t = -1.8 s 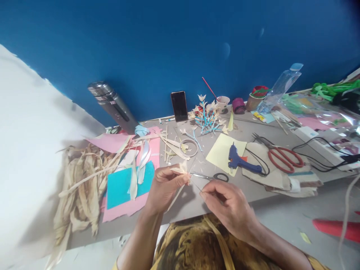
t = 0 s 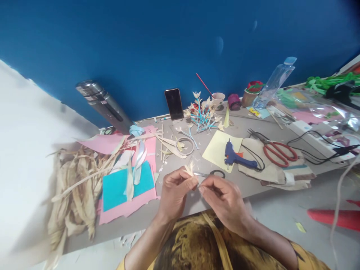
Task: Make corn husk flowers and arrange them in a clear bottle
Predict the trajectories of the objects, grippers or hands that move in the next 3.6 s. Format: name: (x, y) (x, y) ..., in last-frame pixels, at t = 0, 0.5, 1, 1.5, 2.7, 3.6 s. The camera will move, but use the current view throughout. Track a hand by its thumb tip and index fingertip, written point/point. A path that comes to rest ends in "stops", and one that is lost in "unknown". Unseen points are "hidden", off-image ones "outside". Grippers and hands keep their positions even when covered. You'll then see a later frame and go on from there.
small corn husk flower: (190, 170) (197, 166) (193, 173) (188, 175) (172, 180) (171, 173)
left hand: (198, 180)/(193, 186) (200, 178)/(201, 175) (198, 183)/(197, 186) (191, 183)/(190, 190) (185, 194)/(183, 193) (181, 186)/(182, 187)
right hand: (204, 188)/(204, 198) (206, 180)/(203, 191) (200, 183)/(199, 188) (196, 190)/(192, 197) (187, 201)/(186, 205) (190, 201)/(188, 207)

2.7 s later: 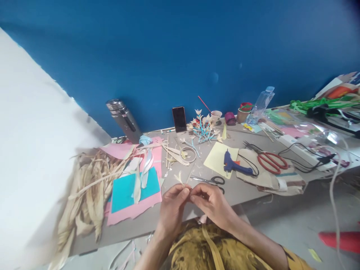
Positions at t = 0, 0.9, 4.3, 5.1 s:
left hand: (190, 189)/(189, 190) (187, 183)/(187, 186) (184, 118)/(172, 113) (166, 130)/(171, 131)

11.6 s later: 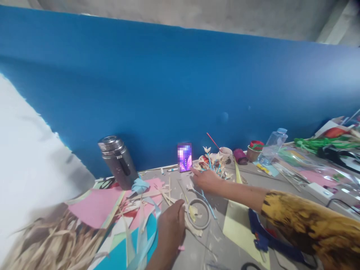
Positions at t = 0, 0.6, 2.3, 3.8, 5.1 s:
light blue ribbon strip: hidden hidden hidden (153, 259) (154, 233)
left hand: (180, 206)/(184, 202) (178, 206)/(183, 202) (174, 196)/(176, 192) outside (148, 243)/(149, 247)
right hand: (201, 182)/(197, 179) (198, 176)/(194, 174) outside (211, 250)/(209, 248) outside/(246, 268)

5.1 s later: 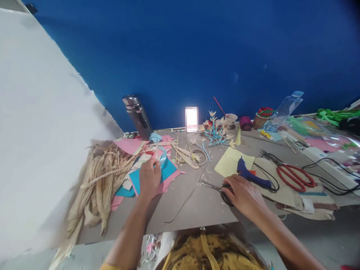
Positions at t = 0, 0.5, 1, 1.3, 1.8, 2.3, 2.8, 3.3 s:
black-handled scissors: (219, 189) (219, 193) (205, 182) (162, 165) (133, 159) (127, 155) (130, 151) (130, 145)
light blue ribbon strip: (163, 157) (161, 166) (158, 161) (154, 159) stops
left hand: (160, 164)/(161, 166) (157, 157)/(158, 163) (161, 159)/(158, 160) (156, 157)/(155, 154) (152, 151)/(155, 144) (153, 148)/(152, 152) (154, 146)/(152, 154) (156, 147)/(153, 153)
right hand: (225, 186)/(224, 186) (230, 204)/(230, 200) (215, 190)/(214, 193) (173, 168)/(181, 180) (163, 160)/(165, 173) (160, 157)/(160, 170) (160, 155)/(161, 168) (159, 149)/(159, 163)

